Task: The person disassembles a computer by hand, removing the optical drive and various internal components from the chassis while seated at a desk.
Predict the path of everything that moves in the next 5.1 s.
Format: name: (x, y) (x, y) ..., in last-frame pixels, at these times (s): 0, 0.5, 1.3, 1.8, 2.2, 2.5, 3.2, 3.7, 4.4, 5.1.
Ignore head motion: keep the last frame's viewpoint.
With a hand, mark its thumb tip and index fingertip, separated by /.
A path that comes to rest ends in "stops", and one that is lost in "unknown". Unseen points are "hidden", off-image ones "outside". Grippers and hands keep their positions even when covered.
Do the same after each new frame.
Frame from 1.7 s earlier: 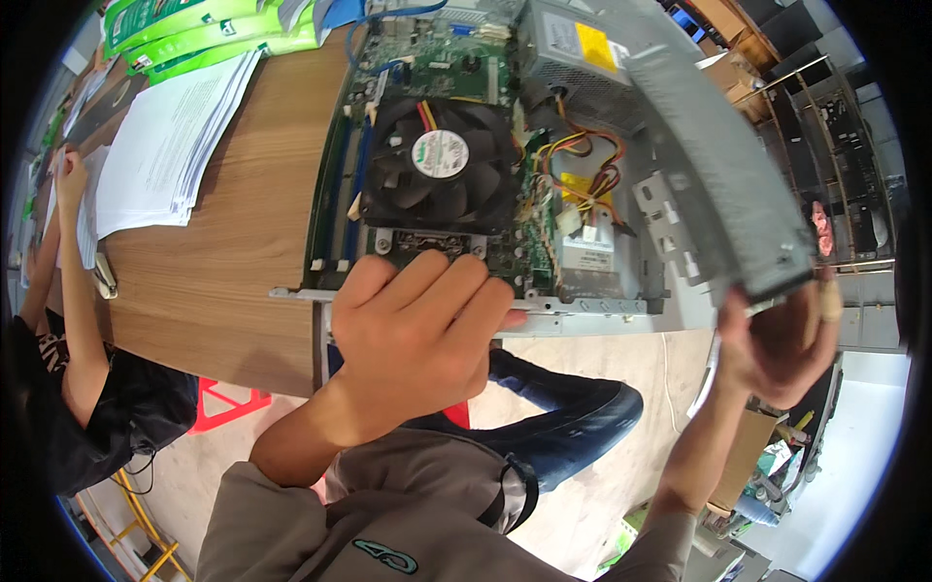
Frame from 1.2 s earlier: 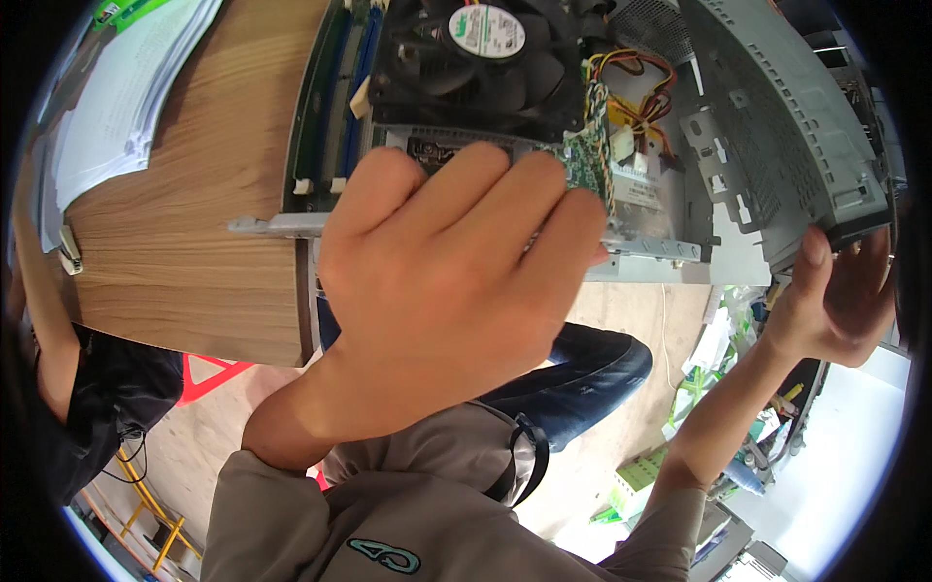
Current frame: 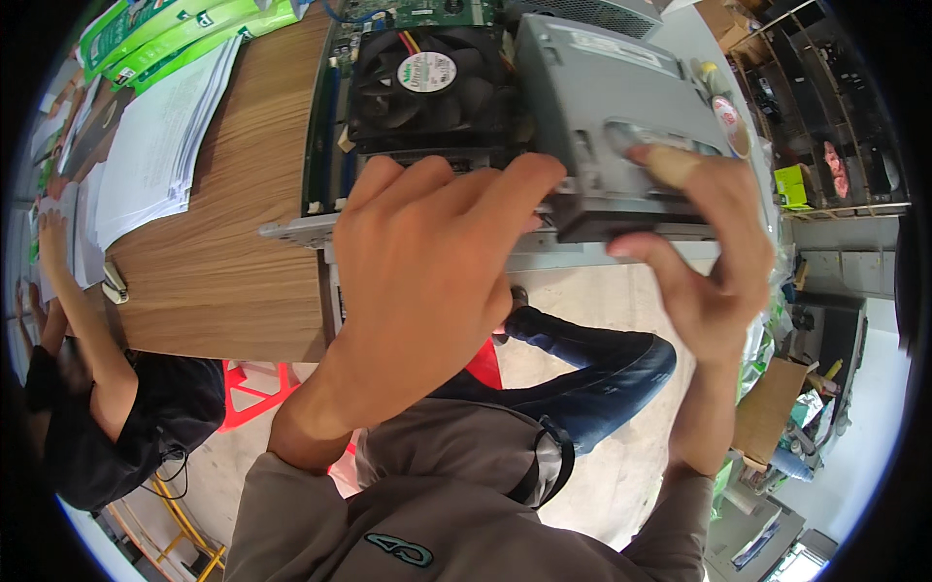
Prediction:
optical drive in grey metal cage: (619, 124) (609, 123) (624, 125) (625, 128) (620, 134) (639, 147) (663, 128) (639, 135) (659, 118) (654, 125)
left hand: (499, 215)/(535, 187) (502, 218)/(518, 190) (546, 225)/(526, 217) (480, 242)/(488, 224) (494, 238)/(447, 168) (563, 229)/(541, 144) (562, 197)/(542, 106) (584, 162)/(552, 75) (637, 118)/(579, 55) (600, 150)/(577, 71)
right hand: (621, 247)/(664, 163) (615, 249)/(649, 166) (641, 238)/(658, 221) (637, 282)/(703, 122) (644, 263)/(650, 168) (689, 227)/(764, 186) (711, 217)/(785, 187) (674, 228)/(765, 179) (687, 210)/(769, 171) (671, 234)/(765, 184)

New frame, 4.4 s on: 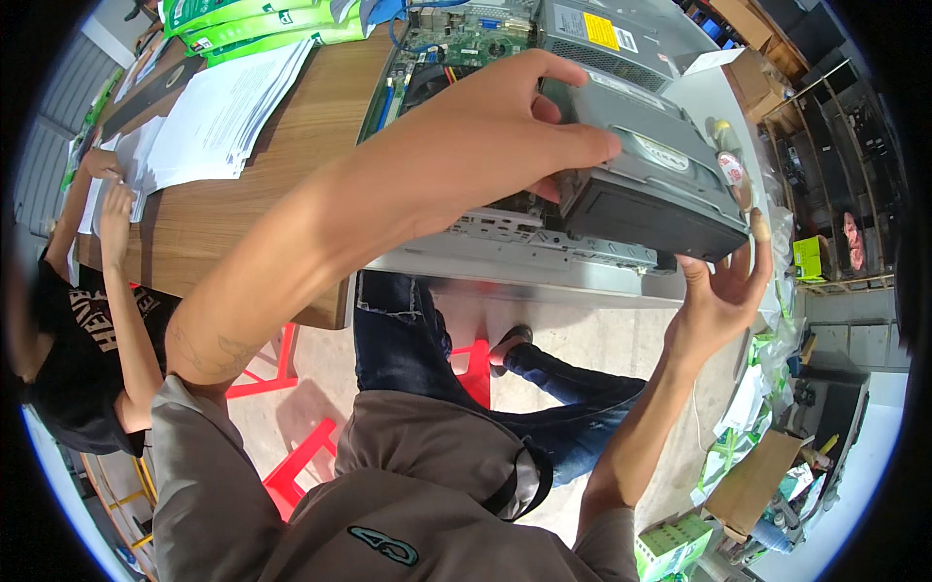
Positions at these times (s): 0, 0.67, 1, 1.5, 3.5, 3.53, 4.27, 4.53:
optical drive in grey metal cage: (648, 157) (643, 163) (629, 171) (631, 175) (700, 172) (690, 166) (664, 193) (668, 207)
left hand: (614, 148)/(583, 101) (585, 173)/(579, 113) (547, 192)/(561, 130) (552, 183)/(533, 133) (657, 185)/(626, 136) (644, 187)/(614, 136) (471, 250)/(489, 234) (481, 249)/(492, 242)
right hand: (675, 244)/(756, 213) (658, 265)/(752, 225) (642, 276)/(733, 222) (649, 282)/(723, 245) (786, 200)/(759, 170) (784, 194)/(759, 166) (750, 196)/(737, 168) (757, 205)/(731, 191)

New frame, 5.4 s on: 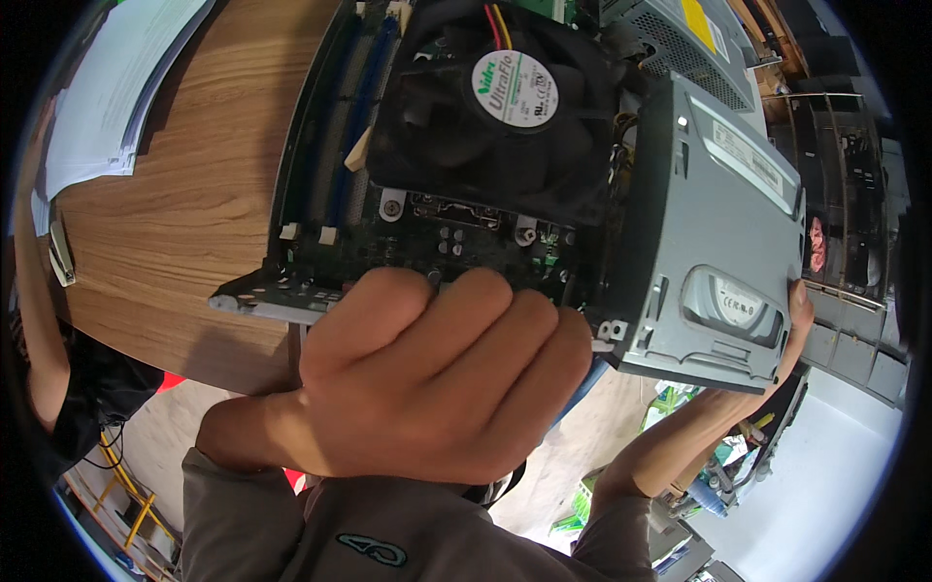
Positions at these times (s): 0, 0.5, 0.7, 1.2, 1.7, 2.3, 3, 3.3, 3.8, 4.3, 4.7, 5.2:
optical drive in grey metal cage: (721, 240) (715, 233) (717, 233) (719, 229) (746, 214) (711, 216) (698, 222) (683, 218) (672, 229) (699, 233) (723, 254) (698, 225)
left hand: (513, 346)/(532, 321) (508, 346)/(525, 332) (515, 346)/(527, 327) (547, 332)/(539, 305) (594, 351)/(593, 302) (588, 337)/(619, 291) (559, 341)/(596, 282) (566, 351)/(582, 285) (566, 373)/(586, 298) (550, 348)/(593, 287) (737, 191)/(737, 112) (732, 121)/(669, 104)
right hand: (807, 285)/(777, 257) (805, 282)/(771, 252) (802, 285)/(770, 255) (793, 317)/(796, 270) (800, 297)/(802, 237) (759, 350)/(778, 263) (716, 368)/(773, 295) (707, 369)/(758, 316) (649, 346)/(757, 309) (639, 354)/(748, 274) (653, 347)/(744, 295) (646, 349)/(718, 300)

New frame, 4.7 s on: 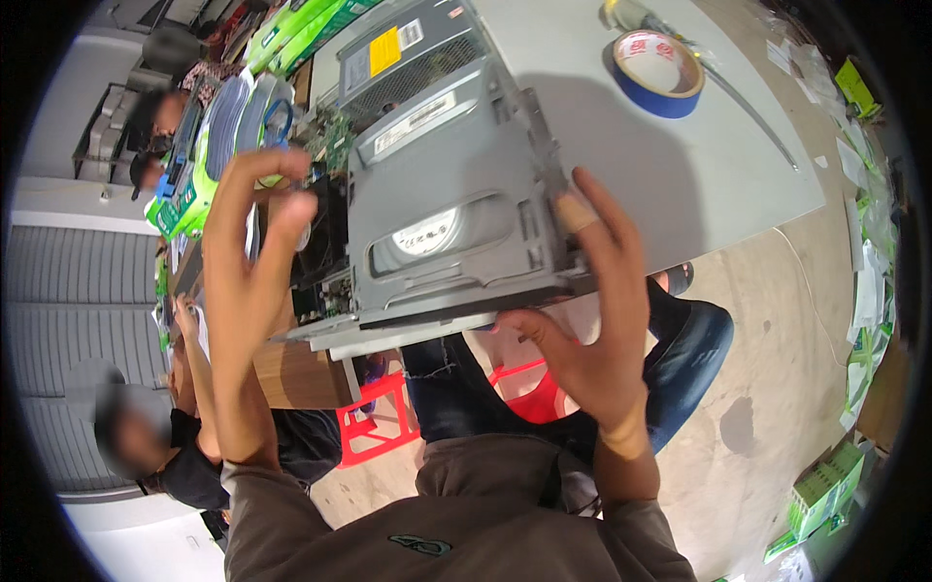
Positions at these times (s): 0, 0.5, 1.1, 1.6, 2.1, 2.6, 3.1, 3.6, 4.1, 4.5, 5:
optical drive in grey metal cage: (451, 204) (462, 191) (460, 191) (452, 184) (446, 186) (445, 188) (446, 193) (487, 197) (442, 200) (450, 183) (454, 183)
left hand: (329, 206)/(316, 167) (442, 82)/(427, 122) (424, 80)/(385, 123) (398, 74)/(394, 104) (383, 74)/(387, 107) (401, 72)/(390, 110) (447, 48)/(459, 82) (463, 59)/(472, 76) (432, 86)/(422, 123) (393, 88)/(399, 133) (405, 86)/(411, 141)
right hand: (509, 318)/(565, 199) (497, 323)/(555, 229) (493, 350)/(516, 265) (507, 335)/(511, 253) (508, 307)/(503, 263) (516, 336)/(511, 283) (513, 295)/(601, 208) (550, 291)/(633, 222) (530, 336)/(552, 264) (522, 314)/(517, 281) (511, 333)/(503, 307)

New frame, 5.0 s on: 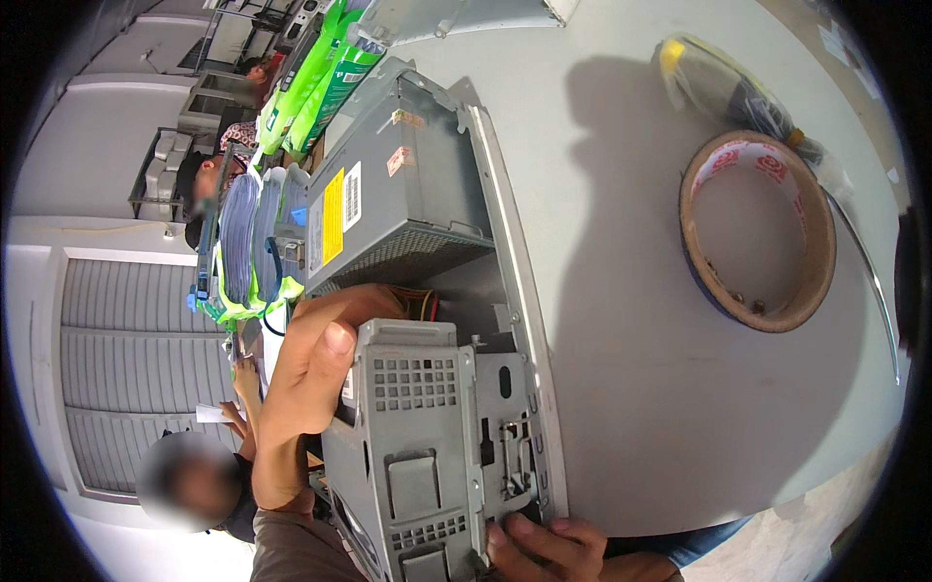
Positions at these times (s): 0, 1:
right hand: outside/(447, 581) (478, 576)/(450, 576)

